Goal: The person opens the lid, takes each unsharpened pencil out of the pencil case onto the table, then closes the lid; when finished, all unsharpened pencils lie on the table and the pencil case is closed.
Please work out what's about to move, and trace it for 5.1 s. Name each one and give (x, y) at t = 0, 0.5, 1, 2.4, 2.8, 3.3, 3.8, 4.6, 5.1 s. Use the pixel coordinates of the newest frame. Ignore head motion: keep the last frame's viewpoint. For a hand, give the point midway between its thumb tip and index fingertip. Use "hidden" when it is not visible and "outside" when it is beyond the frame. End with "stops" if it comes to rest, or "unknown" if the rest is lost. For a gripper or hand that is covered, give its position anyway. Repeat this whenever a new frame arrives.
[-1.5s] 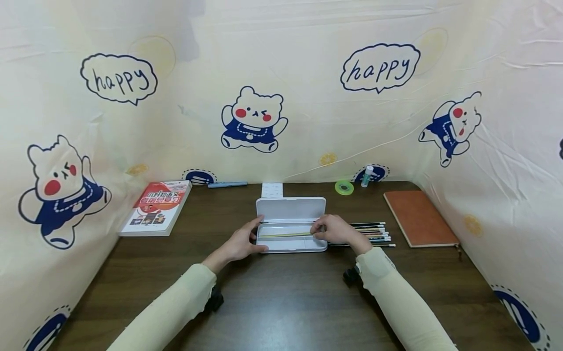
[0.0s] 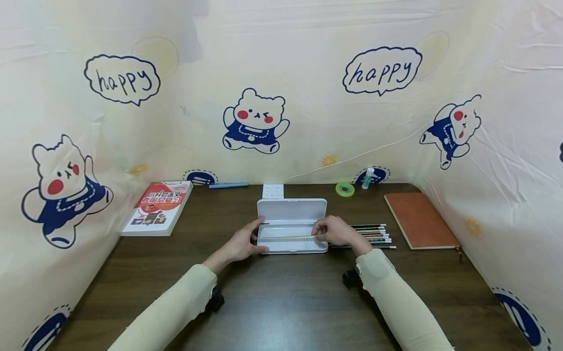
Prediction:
yellow unsharpened pencil: (291, 237) (294, 234) (310, 237) (362, 249) stops
right hand: (306, 238) (309, 234) (326, 235) (378, 249) (376, 247) (372, 243) (352, 226) (318, 209) (315, 211)

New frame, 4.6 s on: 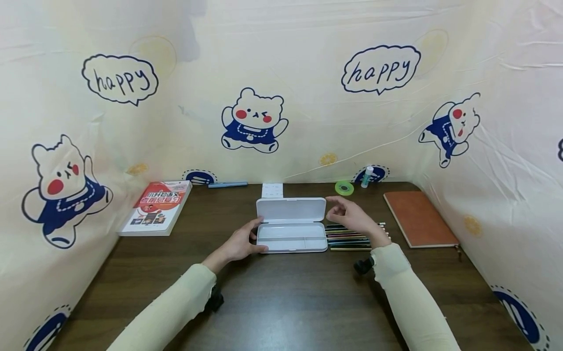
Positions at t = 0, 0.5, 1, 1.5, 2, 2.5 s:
right hand: (317, 208) (315, 210) (316, 213) (315, 225) (313, 235) (311, 237)

